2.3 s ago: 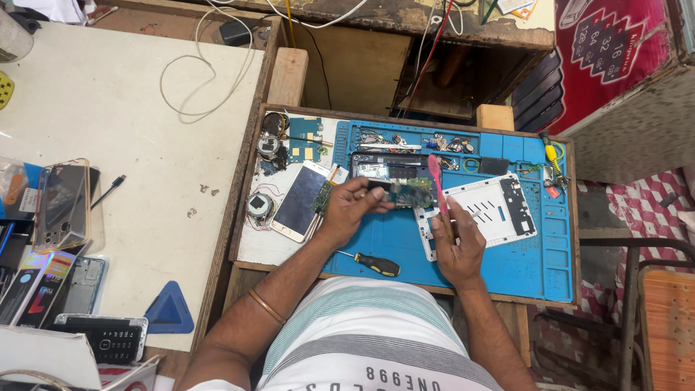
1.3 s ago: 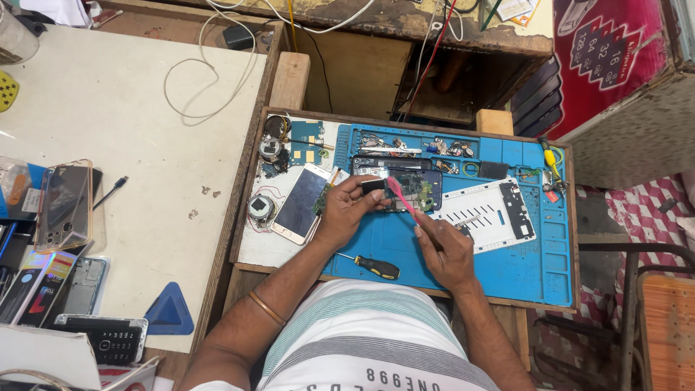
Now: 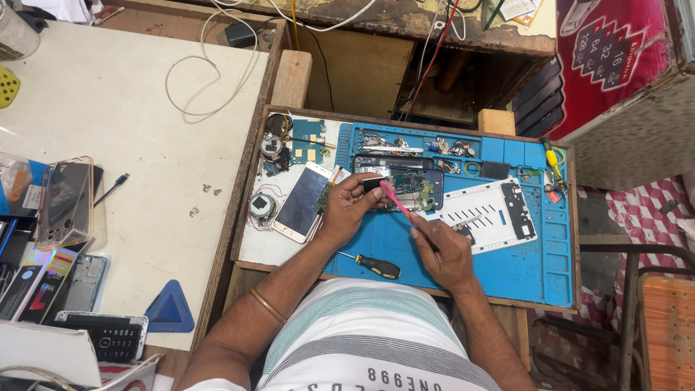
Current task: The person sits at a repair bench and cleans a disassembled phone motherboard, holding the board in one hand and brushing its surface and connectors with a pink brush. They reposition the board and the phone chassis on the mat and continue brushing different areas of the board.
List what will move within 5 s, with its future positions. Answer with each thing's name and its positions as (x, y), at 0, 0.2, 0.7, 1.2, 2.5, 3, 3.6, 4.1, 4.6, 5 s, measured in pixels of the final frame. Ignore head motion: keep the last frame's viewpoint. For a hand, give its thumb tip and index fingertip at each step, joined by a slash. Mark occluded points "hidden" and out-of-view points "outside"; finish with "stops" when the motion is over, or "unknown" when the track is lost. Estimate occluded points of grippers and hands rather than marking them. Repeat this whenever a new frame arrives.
green phone motherboard: (399, 187) (399, 186) (399, 189) (397, 189) (399, 192) (391, 182) (401, 197) (411, 217) stops
pink toothbrush: (407, 213) (407, 212) (408, 215) (406, 216) (409, 216) (421, 210) (460, 199) (446, 200) stops
left hand: (377, 191)/(381, 177) (378, 190)/(382, 177) (379, 193)/(383, 179) (377, 194)/(380, 180) (380, 196)/(384, 184) (374, 189)/(377, 177) (383, 200)/(387, 182) (393, 216)/(400, 197) (392, 215)/(397, 193) (394, 216)/(403, 201)
right hand: (413, 231)/(413, 212) (413, 232)/(414, 213) (413, 233)/(415, 214) (412, 236)/(413, 216) (416, 233)/(416, 214) (424, 227)/(428, 208) (445, 222)/(446, 205) (414, 237)/(433, 209) stops

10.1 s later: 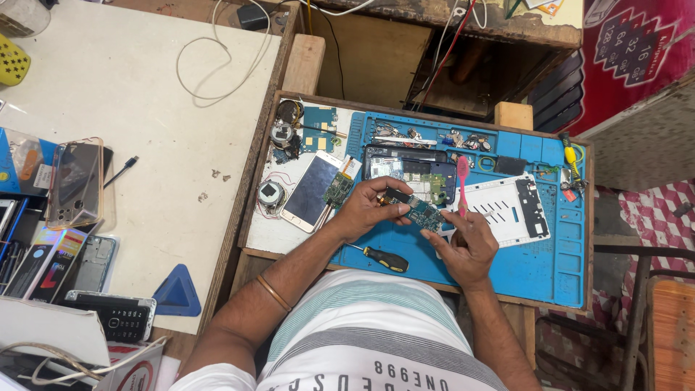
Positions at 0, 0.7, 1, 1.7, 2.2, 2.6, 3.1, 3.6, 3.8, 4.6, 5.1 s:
pink toothbrush: (463, 200) (460, 190) (463, 188) (467, 190) (462, 191) (468, 191) (461, 191) (471, 187) stops
right hand: (427, 234)/(446, 211) (443, 220)/(447, 212) (446, 220)/(449, 216) (448, 220)/(452, 214) (443, 223)/(448, 217) (448, 220)/(453, 218) (443, 220)/(448, 221) (441, 221)/(451, 203) (438, 223)/(450, 202) stops

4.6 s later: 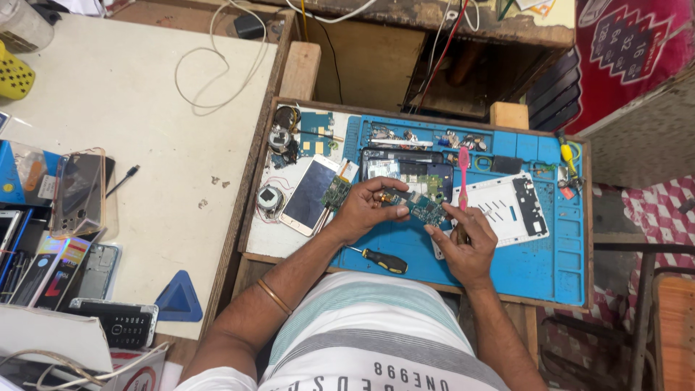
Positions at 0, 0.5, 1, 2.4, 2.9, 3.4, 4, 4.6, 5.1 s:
green phone motherboard: (418, 205) (420, 205) (421, 209) (392, 170) (393, 170) (387, 169) (393, 172) (396, 173) (400, 179)
pink toothbrush: (463, 190) (466, 188) (465, 185) (424, 207) (415, 207) (442, 200) (417, 207) stops
left hand: (402, 208)/(406, 189) (401, 211)/(409, 192) (406, 215)/(414, 202) (381, 183)/(380, 170) (383, 183)/(382, 173) (376, 179)/(375, 170) (382, 185)/(381, 175) (385, 182)/(388, 173) (389, 187)/(394, 178)
right hand: (428, 230)/(445, 204) (432, 226)/(449, 201) (440, 221)/(450, 196) (430, 222)/(432, 206) (428, 223)/(428, 206) (448, 219)/(452, 202) (428, 224)/(426, 207) stops

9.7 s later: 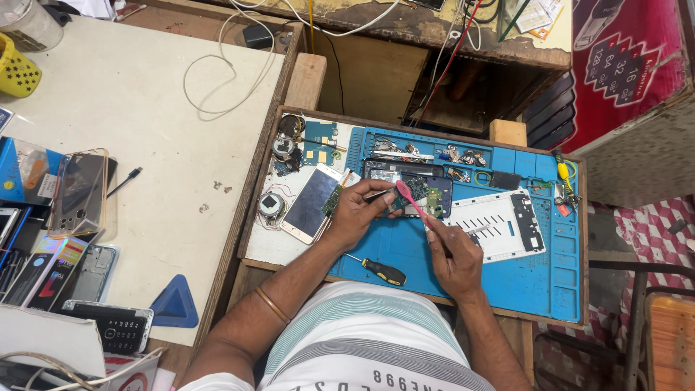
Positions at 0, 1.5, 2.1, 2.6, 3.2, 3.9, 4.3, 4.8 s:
green phone motherboard: (401, 192) (391, 179) (407, 205) (416, 229) (417, 227) (416, 226) (414, 230) (415, 223)
pink toothbrush: (421, 214) (417, 214) (469, 200) (438, 206) (438, 206) (437, 206) (435, 207) (441, 206)
left hand: (388, 196)/(393, 187) (380, 187)/(383, 179) (395, 208)/(401, 199) (405, 225)/(408, 215) (405, 229)/(409, 212) (405, 224)/(408, 215) (407, 226)/(408, 220) (405, 224)/(409, 208)
right hand: (430, 233)/(430, 216) (428, 233)/(428, 215) (457, 228)/(459, 215) (416, 249)/(433, 219) stops

